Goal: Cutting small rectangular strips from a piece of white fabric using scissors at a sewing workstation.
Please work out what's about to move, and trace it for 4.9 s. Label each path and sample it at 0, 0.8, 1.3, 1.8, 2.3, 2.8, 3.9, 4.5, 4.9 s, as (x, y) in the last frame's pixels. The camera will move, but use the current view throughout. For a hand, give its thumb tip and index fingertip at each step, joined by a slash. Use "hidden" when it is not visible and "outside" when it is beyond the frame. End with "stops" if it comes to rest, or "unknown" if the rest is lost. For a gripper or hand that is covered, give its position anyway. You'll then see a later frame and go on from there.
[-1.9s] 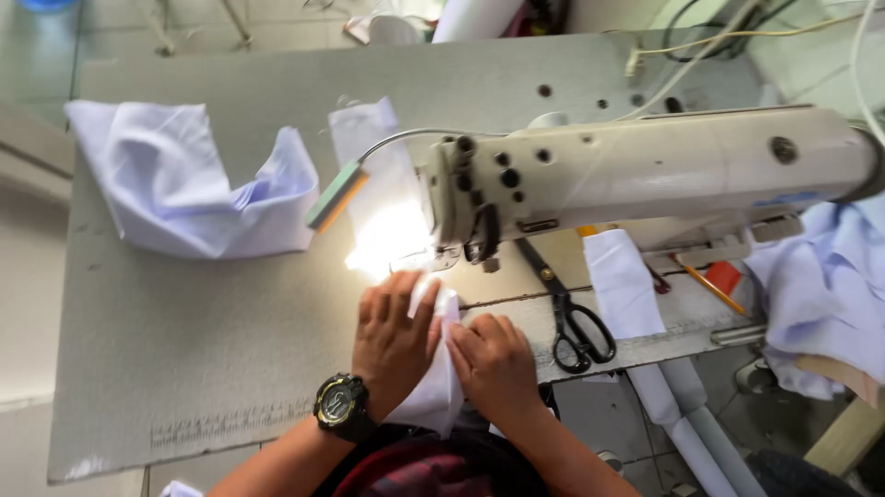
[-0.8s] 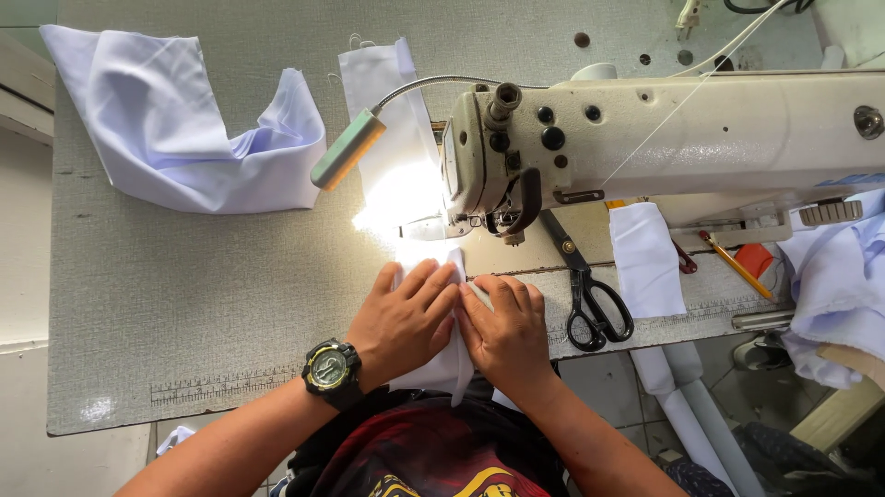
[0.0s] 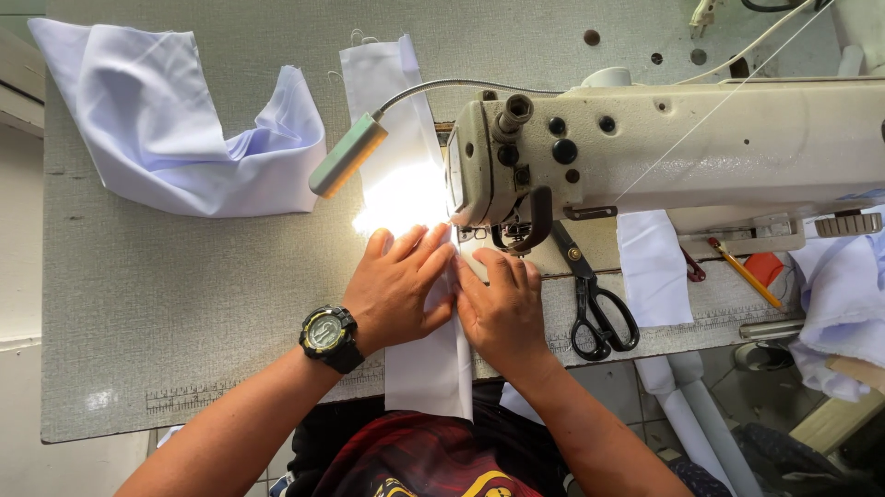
white hemmed fabric strip: (422, 297) (421, 291) (421, 289) (428, 280) (425, 271) (433, 277) stops
left hand: (456, 298)/(453, 245) (450, 288)/(454, 251) (449, 277)/(453, 236) (442, 345)/(461, 309) (459, 359)/(463, 331) (445, 368)/(452, 360) (454, 327)/(459, 331) (451, 327)/(450, 332) (446, 330)/(452, 333)
right hand: (461, 286)/(457, 259) (458, 277)/(456, 251) (458, 270)/(457, 241) (463, 369)/(471, 335) (468, 361)/(463, 352) (470, 349)/(459, 338) (494, 362)/(476, 353) (478, 325)/(468, 308) (473, 325)/(467, 315)

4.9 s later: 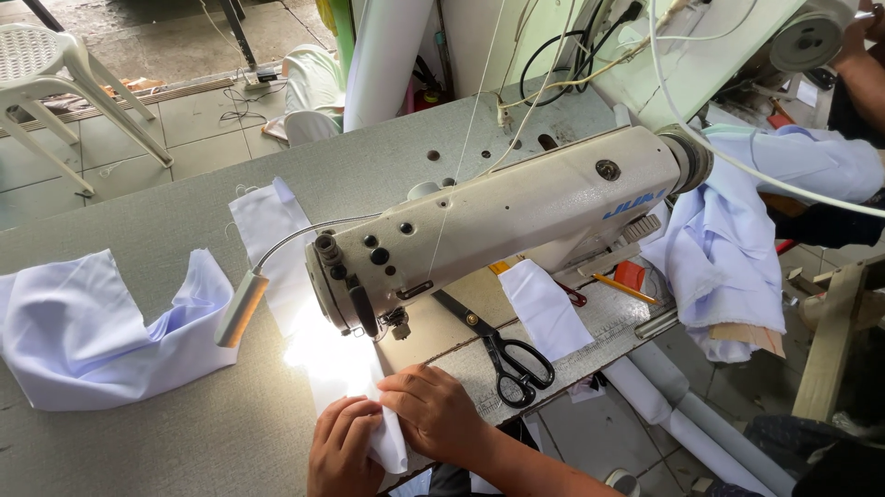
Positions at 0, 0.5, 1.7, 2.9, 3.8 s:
left hand: (373, 422)/(380, 422) (370, 423)/(375, 421) (369, 417)/(378, 411) (387, 455)/(383, 454) (380, 422)/(389, 425)
right hand: (384, 407)/(380, 400) (389, 405)/(385, 402) (387, 387)/(370, 377) (403, 419)/(394, 415) (406, 429)/(397, 429)

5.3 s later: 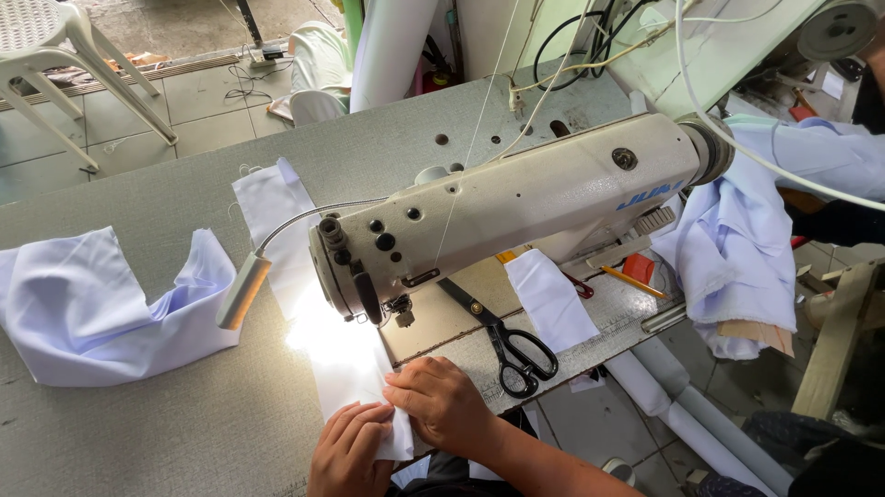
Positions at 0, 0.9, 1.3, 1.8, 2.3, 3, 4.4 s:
white hemmed fabric strip: (347, 367) (342, 375) (343, 373) (336, 345) (338, 338) (335, 343) (340, 348)
white hemmed fabric strip: (279, 224) (279, 224) (279, 224) (263, 211) stops
left hand: (384, 435)/(388, 433) (394, 396)/(369, 348) (390, 392)/(363, 348) (375, 355)/(352, 313) (373, 398)/(376, 369) (368, 403)/(378, 373) (369, 372)/(358, 342)
right hand: (397, 396)/(385, 392) (412, 416)/(389, 411) (415, 420)/(389, 413) (391, 383)/(377, 379) (394, 378)/(383, 381) (398, 386)/(381, 390) (397, 381)/(382, 382)

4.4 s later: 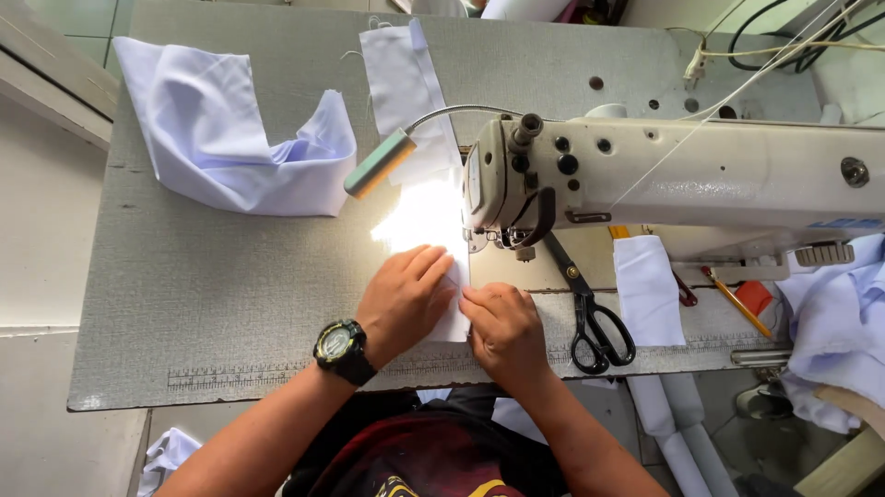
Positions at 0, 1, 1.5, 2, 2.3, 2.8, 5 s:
white hemmed fabric strip: (431, 258) (431, 212) (427, 207) (428, 208) (429, 210) (428, 206) (397, 126)
white hemmed fabric strip: (407, 97) (394, 62) (396, 65) (402, 72) stops
left hand: (449, 292)/(453, 260) (459, 273)/(454, 222) (462, 274)/(455, 274) (458, 309)/(460, 280) (450, 312)/(460, 284) (449, 309)/(465, 282) (439, 179)/(437, 137)
right hand: (475, 311)/(460, 306) (467, 292)/(460, 286) (470, 283)/(465, 273) (467, 299)/(467, 295) (468, 304)/(464, 292) (464, 306)/(465, 291) outside

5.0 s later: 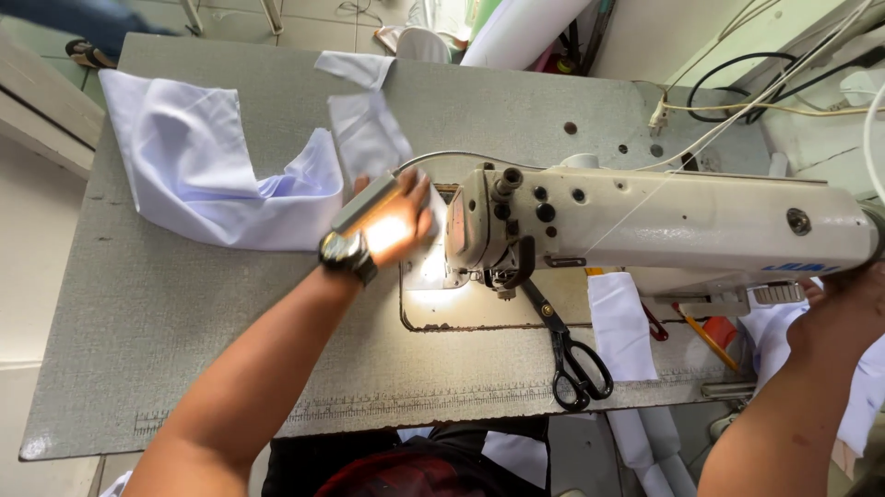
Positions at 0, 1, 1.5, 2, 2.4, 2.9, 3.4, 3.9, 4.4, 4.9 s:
white hemmed fabric strip: (387, 166) (424, 291) (446, 394) (415, 354) (392, 371) (380, 373) (345, 385) (377, 393) (397, 375) (488, 365)
white hemmed fabric strip: (354, 66) (418, 123) (349, 308) (311, 313) (311, 313) (311, 313) (311, 313) (311, 313) (311, 313) (356, 323)
large crumpled white fabric piece: (219, 177) (231, 166) (243, 144) (256, 152) stops
black tailor scissors: (560, 337) (560, 337) (560, 337) (560, 337) (556, 335) (551, 336) (517, 415) (487, 393) (525, 415) (540, 409)
left hand: (426, 216)/(425, 176) (274, 214)/(233, 188) (241, 160)/(240, 175) (373, 351)/(363, 302) (399, 394)/(376, 333) (417, 398)/(390, 327) (416, 406)/(397, 335) (419, 421)/(404, 340) (371, 370)/(372, 361) (426, 381)/(453, 364)
right hand: (878, 261)/(859, 240) (388, 375)/(405, 315) (413, 429)/(427, 421) (387, 391)/(394, 348) (553, 373)/(560, 347) (560, 388)/(560, 352) (532, 470)/(523, 415) (493, 445)/(489, 393) (534, 486)/(530, 413) (538, 481)/(551, 406)

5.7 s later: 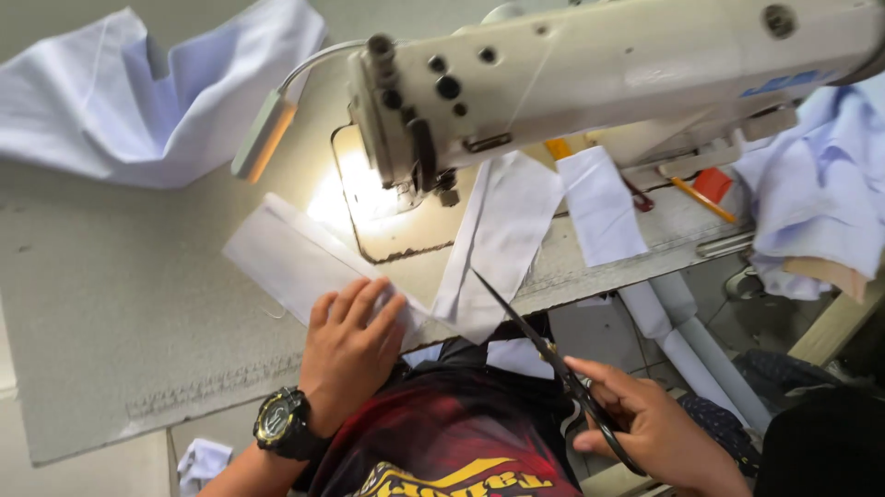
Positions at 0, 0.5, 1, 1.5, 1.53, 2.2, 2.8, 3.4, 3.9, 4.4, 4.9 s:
white hemmed fabric strip: (315, 269) (286, 330) (302, 337) (315, 337) (316, 336) (313, 330) (310, 292) stops
black tailor scissors: (560, 367) (480, 378) (477, 370) (470, 357) (471, 357) (489, 338) (466, 353) (464, 347) stops
left hand: (399, 320)/(402, 301) (386, 321)/(377, 295) (360, 328)/(351, 304) (355, 330)/(343, 300) (354, 331)/(342, 301) (326, 330)/(311, 300) (358, 306)/(325, 259) stops
right hand: (573, 442)/(563, 360) (488, 447)/(483, 376) (484, 419)/(477, 359) (473, 416)/(473, 352) (471, 417)/(472, 352) (489, 391)/(496, 334) (489, 407)/(484, 350) (483, 404)/(477, 343) stops

